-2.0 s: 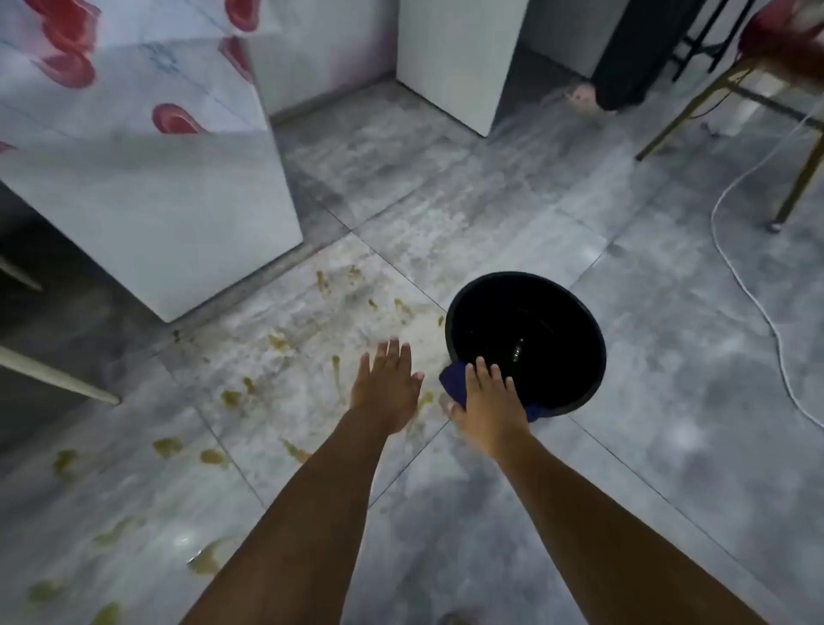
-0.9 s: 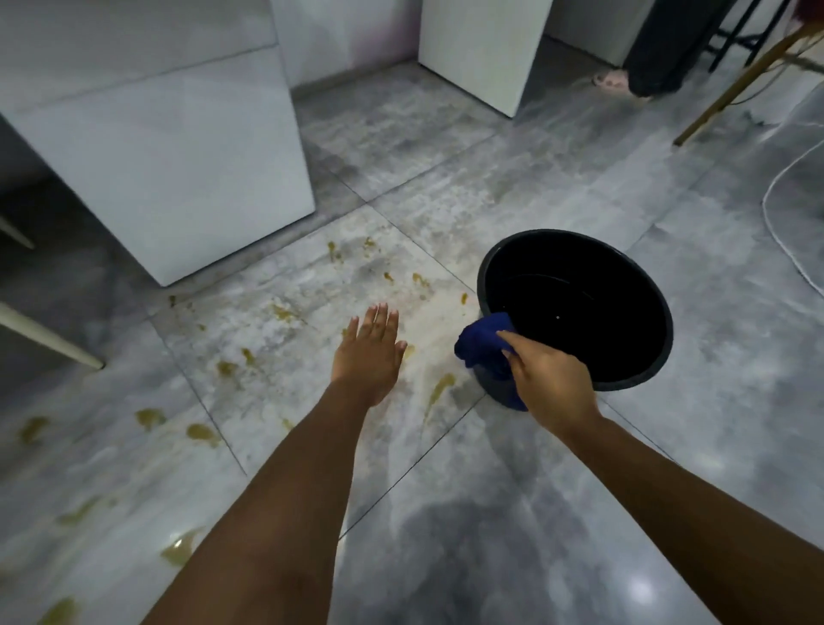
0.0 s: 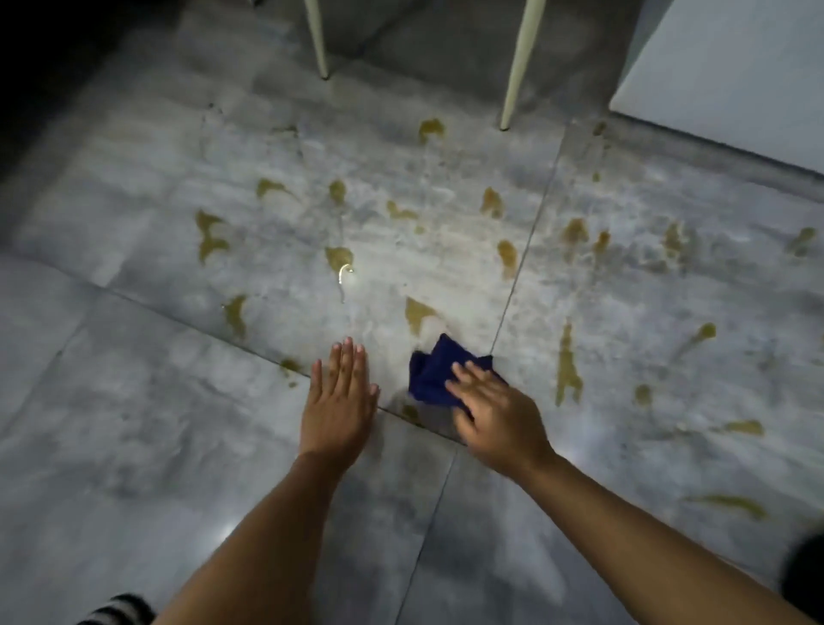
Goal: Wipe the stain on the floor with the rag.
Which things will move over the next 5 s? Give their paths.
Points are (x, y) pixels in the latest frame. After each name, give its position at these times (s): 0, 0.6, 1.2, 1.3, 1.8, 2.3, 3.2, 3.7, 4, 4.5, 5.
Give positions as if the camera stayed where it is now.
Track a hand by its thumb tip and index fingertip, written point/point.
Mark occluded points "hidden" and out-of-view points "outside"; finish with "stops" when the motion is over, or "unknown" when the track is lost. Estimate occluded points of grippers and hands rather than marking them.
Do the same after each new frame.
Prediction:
dark blue rag: (449, 374) (457, 420) (476, 397) (490, 368) (526, 387) (497, 344) (453, 334) (520, 387) (578, 347) (615, 345) (636, 394)
left hand: (372, 384)/(355, 348) (379, 408)/(372, 370) (377, 409)/(370, 371) (380, 410)/(371, 371) (393, 369)/(375, 336) (391, 369)/(375, 335) (389, 369)/(374, 336) (406, 371)/(388, 336) (497, 358)/(488, 322) (499, 361)/(489, 321) (518, 365)/(511, 324)
right hand: (454, 404)/(450, 387) (429, 446)/(436, 401) (437, 413)/(442, 376) (455, 376)/(464, 343) (489, 388)/(507, 357) (462, 341)/(481, 312) (426, 356)/(434, 326) (486, 401)/(501, 372) (550, 351)/(573, 326) (579, 350)/(603, 326) (596, 401)/(620, 380)

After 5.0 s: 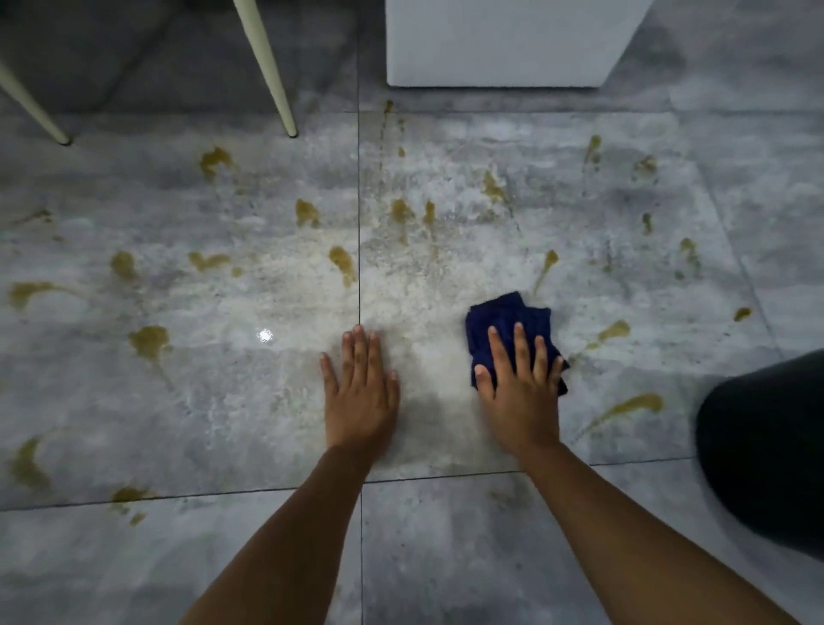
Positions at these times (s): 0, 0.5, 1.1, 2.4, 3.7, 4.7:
dark blue rag: (514, 345) (551, 364) (579, 361) (599, 391) (610, 282) (645, 297)
left hand: (389, 370)/(367, 330) (441, 367)/(423, 327) (442, 368)/(423, 327) (475, 329)/(453, 291) (478, 322)/(454, 286) (560, 283)/(546, 246)
right hand: (482, 370)/(498, 338) (516, 386)/(533, 351) (542, 375)/(556, 344) (565, 379)/(599, 362) (577, 280)/(598, 260) (614, 288)/(641, 270)

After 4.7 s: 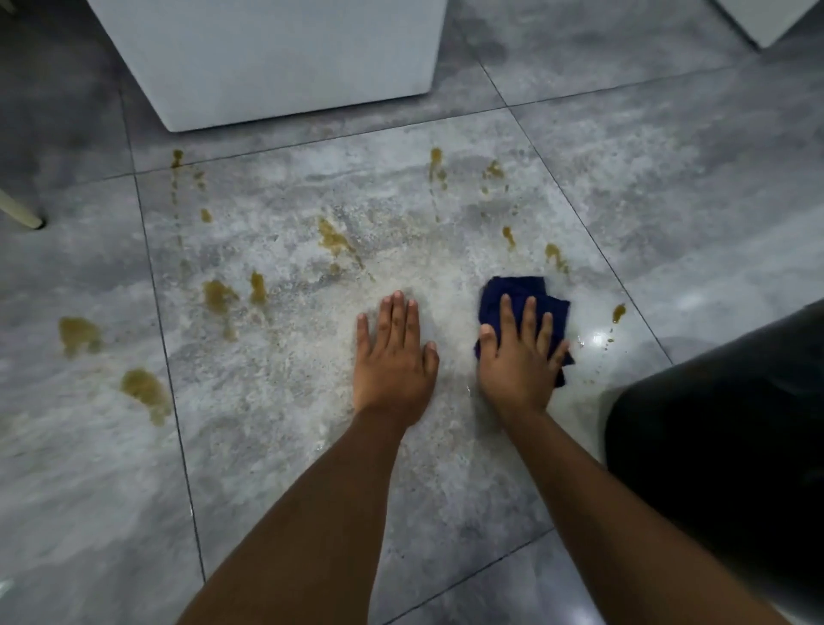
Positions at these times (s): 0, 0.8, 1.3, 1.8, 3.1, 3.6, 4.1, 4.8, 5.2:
dark blue rag: (523, 326) (536, 258) (601, 296) (596, 327) (415, 325) (434, 285) (530, 264) (515, 248) (485, 215)
left hand: (428, 341)/(406, 297) (429, 340)/(407, 296) (428, 341)/(406, 296) (428, 340)/(406, 296) (333, 381)/(291, 341) (350, 349)/(319, 304) (435, 304)/(411, 264) (453, 266)/(428, 230) (445, 257)/(418, 223)
right hand: (490, 325)/(512, 296) (506, 252)/(526, 232) (567, 283)/(597, 270) (561, 311)/(600, 303) (381, 344)/(393, 304) (401, 297)/(414, 261) (503, 262)/(516, 238) (487, 246)/(497, 220) (466, 223)/(462, 198)

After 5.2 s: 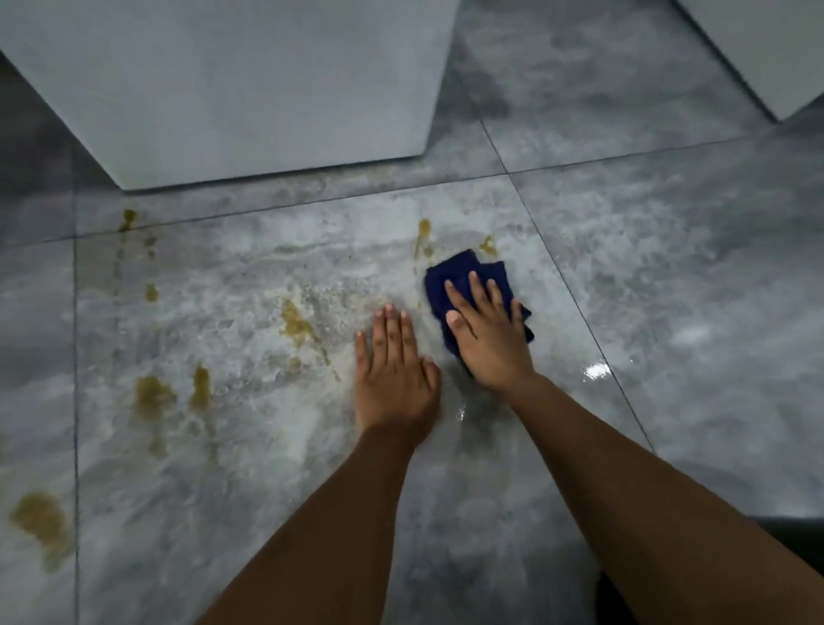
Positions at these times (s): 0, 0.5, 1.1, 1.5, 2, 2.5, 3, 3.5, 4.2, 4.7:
dark blue rag: (474, 302) (443, 263) (449, 247) (492, 272) (543, 285) (569, 380) (492, 387) (420, 379) (321, 374) (362, 370)
left hand: (424, 353)/(396, 309) (423, 353)/(398, 310) (422, 353)/(396, 307) (426, 353)/(398, 308) (424, 353)/(398, 307) (418, 384)/(387, 344) (348, 472)/(320, 430) (310, 474)/(278, 427) stops
right hand: (451, 310)/(450, 279) (426, 275)/(417, 247) (427, 251)/(425, 224) (469, 269)/(472, 242) (516, 273)/(532, 254) (541, 365)/(564, 344) (463, 384)/(484, 350) (394, 372)/(407, 342) (302, 387)/(287, 354) (336, 374)/(336, 336)

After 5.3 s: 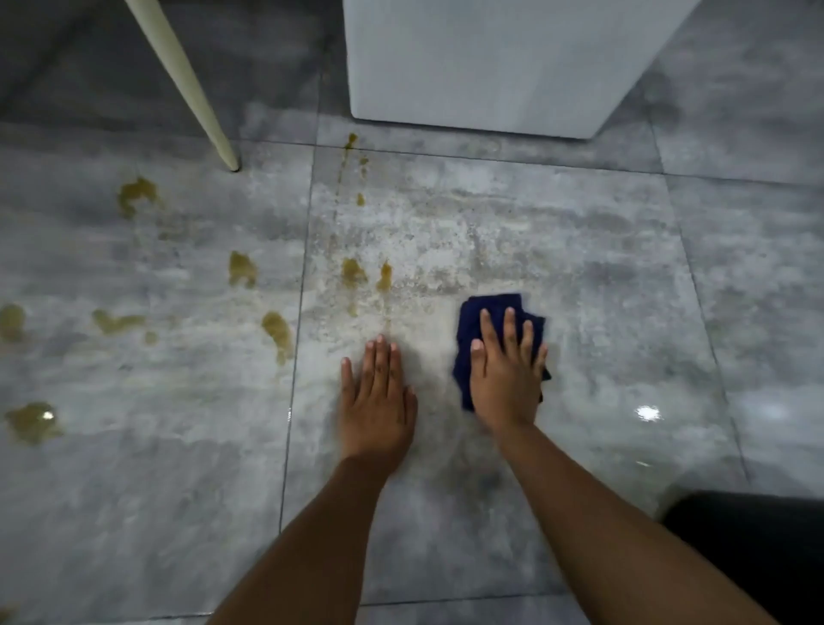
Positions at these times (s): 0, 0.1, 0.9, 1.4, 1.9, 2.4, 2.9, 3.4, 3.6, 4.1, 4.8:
dark blue rag: (501, 349) (494, 328) (450, 380) (353, 384) (329, 334) (345, 342) (380, 297) (404, 288) (371, 290) (389, 255) (383, 196)
left hand: (406, 385)/(387, 348) (387, 402)/(366, 360) (338, 398)/(308, 362) (245, 421)/(207, 386) (244, 421)/(205, 385) (247, 418)/(208, 382) (270, 343)/(239, 308) (271, 344)/(242, 310) (275, 335)/(250, 300) (329, 263)/(302, 229) (331, 263)/(303, 231)
right hand: (478, 345)/(488, 315) (474, 324)/(483, 296) (428, 382)/(438, 348) (328, 389)/(335, 352) (305, 338)/(308, 304) (319, 343)/(330, 309) (355, 295)/(365, 264) (382, 285)/(393, 258) (345, 286)/(354, 256) (365, 248)/(368, 221) (362, 193)/(361, 169)

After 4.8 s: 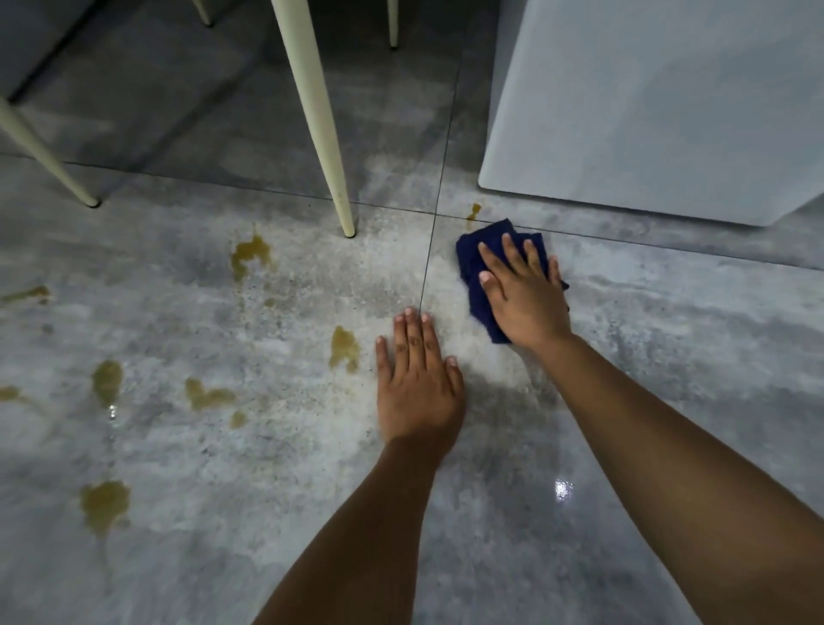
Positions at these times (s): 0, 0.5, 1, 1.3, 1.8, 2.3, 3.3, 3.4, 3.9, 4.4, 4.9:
dark blue rag: (507, 278) (509, 249) (563, 276) (557, 347) (643, 476) (612, 503) (486, 480) (440, 446) (385, 418) (385, 409) (423, 388)
left hand: (446, 356)/(417, 314) (451, 354)/(418, 313) (452, 354)/(418, 311) (453, 354)/(417, 312) (453, 356)/(418, 315) (463, 422)/(438, 367) (338, 449)/(290, 404) (338, 446)/(288, 402) (334, 446)/(289, 403) stops
right hand: (486, 274)/(484, 245) (487, 237)/(498, 215) (542, 264)/(554, 240) (528, 337)/(542, 304) (619, 459)/(647, 430) (586, 487)/(604, 448) (453, 479)/(468, 433) (406, 444)/(416, 400) (354, 429)/(351, 389) (354, 420)/(352, 378) (395, 393)/(392, 353)

